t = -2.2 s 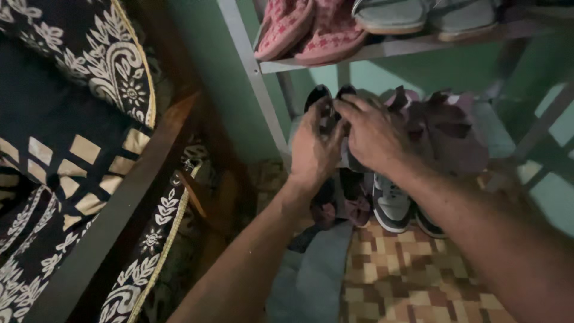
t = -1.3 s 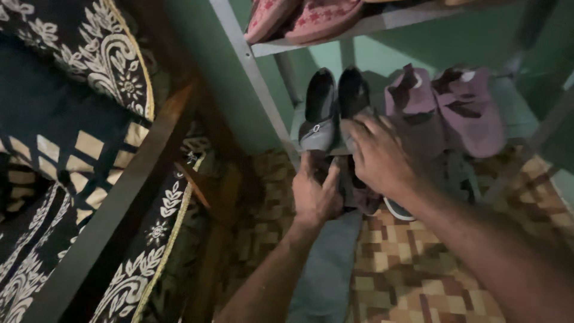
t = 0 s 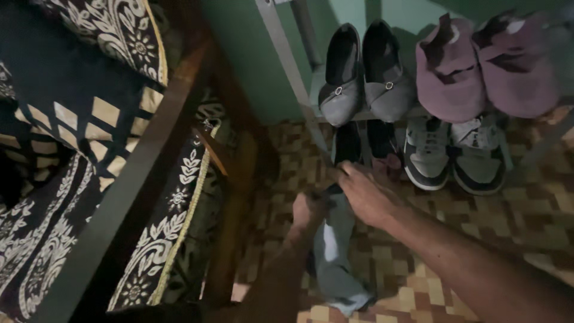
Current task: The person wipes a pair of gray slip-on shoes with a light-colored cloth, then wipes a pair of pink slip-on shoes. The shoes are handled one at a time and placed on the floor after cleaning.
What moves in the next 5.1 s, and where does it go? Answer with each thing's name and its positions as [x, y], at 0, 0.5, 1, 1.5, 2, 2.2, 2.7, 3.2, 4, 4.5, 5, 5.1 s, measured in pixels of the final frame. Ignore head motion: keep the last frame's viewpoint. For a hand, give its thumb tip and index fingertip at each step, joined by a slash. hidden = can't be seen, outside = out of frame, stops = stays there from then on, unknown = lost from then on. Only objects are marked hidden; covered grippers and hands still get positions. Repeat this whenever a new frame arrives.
light blue cloth: [334, 251] [342, 181] [352, 122] [415, 107] [505, 64] [531, 62] outside [533, 98] [518, 102] [550, 77] [541, 66] [501, 82]
gray slip-on shoe with buckle: [387, 74] [387, 74] [387, 74] [387, 74] [387, 74] [387, 74] [387, 74] [387, 74] [386, 64] [411, 52] [391, 79] [385, 87]
left hand: [330, 202]/[323, 201] [312, 142]/[317, 137] [350, 96]/[357, 94] [399, 114]/[402, 88] [502, 75]/[489, 56] [472, 85]/[468, 72] [519, 73]/[480, 47] [476, 85]/[477, 84] [397, 100]/[394, 94] [405, 55]/[407, 46] [403, 93]/[406, 82] [401, 84]/[395, 98]
right hand: [354, 194]/[334, 172] [357, 178]/[360, 167] [383, 152]/[376, 107] [406, 180]/[440, 56] [492, 131]/[486, 55] [477, 135]/[493, 42] [524, 109]/[559, 18] [501, 127]/[498, 64] [492, 124]/[501, 79] [511, 110]/[538, 61] [452, 107]/[482, 44] [446, 121]/[478, 52]

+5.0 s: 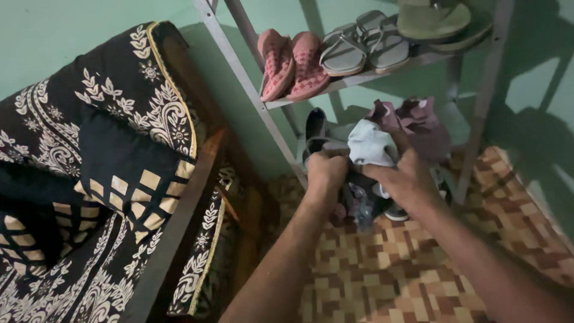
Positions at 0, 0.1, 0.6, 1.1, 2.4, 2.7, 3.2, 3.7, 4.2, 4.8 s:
light blue cloth: [371, 153] [369, 156] [371, 169] [368, 171] [358, 164] [354, 169] [343, 169] [328, 168] [333, 155] [335, 155]
gray slip-on shoe with buckle: [339, 151] [336, 155] [341, 186] [336, 189] [330, 202] [329, 203] [320, 207] [306, 206] [304, 196] [308, 189]
left hand: [345, 158]/[349, 151] [344, 154]/[344, 161] [353, 174]/[353, 172] [343, 171]/[361, 174] [327, 171]/[347, 168] [331, 169]/[355, 174] [321, 174]/[335, 171] [299, 170]/[319, 163] [290, 163]/[323, 160] [276, 167]/[315, 165]
right hand: [362, 166]/[373, 135] [366, 173]/[376, 137] [381, 180]/[369, 147] [385, 182]/[360, 154] [377, 177]/[356, 143] [360, 176]/[349, 151] [365, 181]/[344, 149] [335, 182]/[331, 152] [343, 165]/[336, 148] [340, 171]/[342, 154]

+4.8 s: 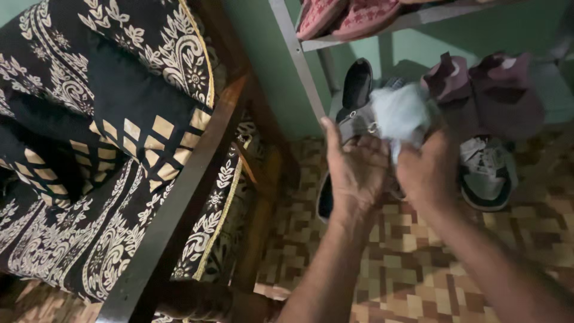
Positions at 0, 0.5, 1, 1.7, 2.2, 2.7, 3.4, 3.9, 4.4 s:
light blue cloth: [401, 112] [403, 101] [371, 129] [381, 117] [430, 87] [371, 128] [371, 129] [381, 116] [389, 114]
gray slip-on shoe with buckle: [354, 153] [350, 147] [336, 169] [333, 162] [346, 154] [342, 171] [339, 172] [350, 167] [353, 162]
left hand: [320, 120]/[368, 123] [310, 123]/[361, 113] [316, 124]/[371, 111] [315, 122]/[373, 114] [383, 136]/[395, 138] [388, 146]/[403, 147] [378, 147]/[391, 146] [364, 132]/[376, 121] [370, 132]/[386, 118]
right hand: [405, 134]/[412, 113] [420, 117]/[418, 87] [397, 164]/[369, 122] [408, 141]/[379, 109] [467, 99]/[445, 67] [391, 140]/[366, 116] [402, 147]/[368, 122] [412, 147]/[391, 105] [412, 137]/[401, 95]

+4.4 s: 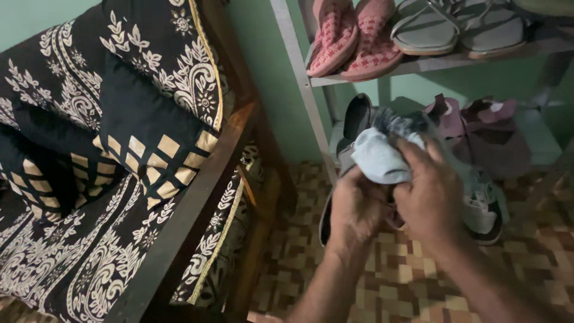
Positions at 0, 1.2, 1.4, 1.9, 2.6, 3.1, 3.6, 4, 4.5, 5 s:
light blue cloth: [386, 151] [361, 153] [347, 189] [351, 187] [353, 213] [433, 151] [407, 156] [405, 153] [440, 143] [436, 136]
gray slip-on shoe with buckle: [350, 193] [367, 198] [336, 167] [331, 156] [328, 160] [375, 156] [393, 190] [380, 155] [400, 176] [405, 180]
left hand: [366, 165]/[382, 153] [339, 161]/[347, 149] [316, 148]/[344, 153] [314, 145]/[339, 150] [302, 140]/[324, 132] [357, 152]/[374, 147] [390, 168]/[399, 162] [356, 148]/[381, 142] [399, 153]/[420, 146] [421, 205]/[404, 184]
right hand: [406, 173]/[398, 135] [375, 176]/[367, 143] [372, 213]/[353, 174] [374, 201]/[364, 172] [372, 236]/[362, 201] [397, 172]/[408, 154] [415, 175]/[413, 129] [403, 173]/[416, 150] [415, 159]/[432, 159] [422, 162]/[438, 164]

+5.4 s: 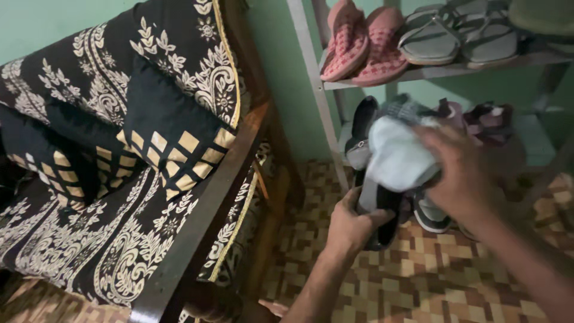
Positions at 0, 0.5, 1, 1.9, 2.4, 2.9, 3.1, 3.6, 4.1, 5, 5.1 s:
light blue cloth: [400, 151] [371, 158] [373, 157] [383, 167] [387, 160] [358, 167] [359, 165] [357, 165] [362, 166] [355, 183] [347, 190]
gray slip-on shoe with buckle: [381, 193] [377, 193] [375, 194] [381, 200] [365, 179] [368, 192] [369, 192] [367, 192] [364, 192] hidden hidden
left hand: [388, 213]/[370, 191] [369, 207]/[363, 193] [366, 207]/[356, 183] [372, 207]/[368, 191] [362, 193]/[357, 170] [367, 191]/[356, 185] [375, 191]/[362, 175] [373, 193]/[367, 180] [375, 201]/[364, 180] [341, 185]/[356, 181] [336, 187]/[352, 184]
right hand: [423, 167]/[419, 129] [395, 154]/[371, 137] [399, 155]/[376, 137] [405, 173]/[381, 144] [398, 173]/[394, 137] [380, 172]/[358, 156] [382, 176]/[358, 153] [377, 191]/[352, 173] [379, 168]/[361, 156] [364, 216]/[355, 178] [359, 237]/[350, 190]

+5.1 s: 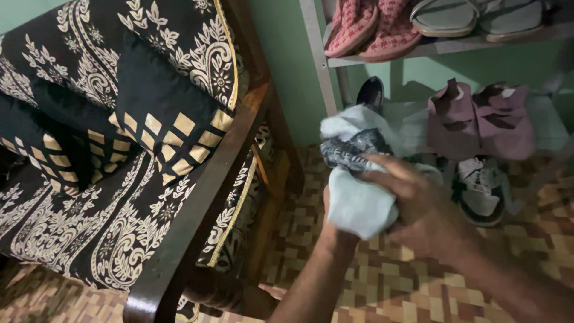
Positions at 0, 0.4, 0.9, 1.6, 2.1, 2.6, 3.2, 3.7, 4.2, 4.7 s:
light blue cloth: [361, 175] [362, 165] [422, 139] [388, 180] [393, 167] [373, 188] [414, 145] [453, 148] [441, 152] [396, 145]
gray slip-on shoe with buckle: hidden hidden [377, 159] [364, 147] [364, 150] [376, 144] [380, 156] [391, 156] [391, 161] [387, 165]
left hand: [346, 172]/[364, 169] [353, 168]/[365, 164] [350, 156]/[379, 154] [347, 156]/[374, 150] [351, 161]/[370, 160] [387, 179]/[389, 187] [358, 157]/[382, 151] [366, 156]/[377, 146] [391, 168]/[357, 148] [390, 184]/[368, 150]
right hand: [372, 225]/[363, 175] [386, 206]/[382, 166] [422, 154]/[430, 146] [386, 191]/[397, 171] [390, 196]/[399, 165] [393, 206]/[383, 178] [415, 174]/[423, 179] [440, 153]/[457, 160] [415, 168]/[424, 157] [411, 166]/[424, 142]

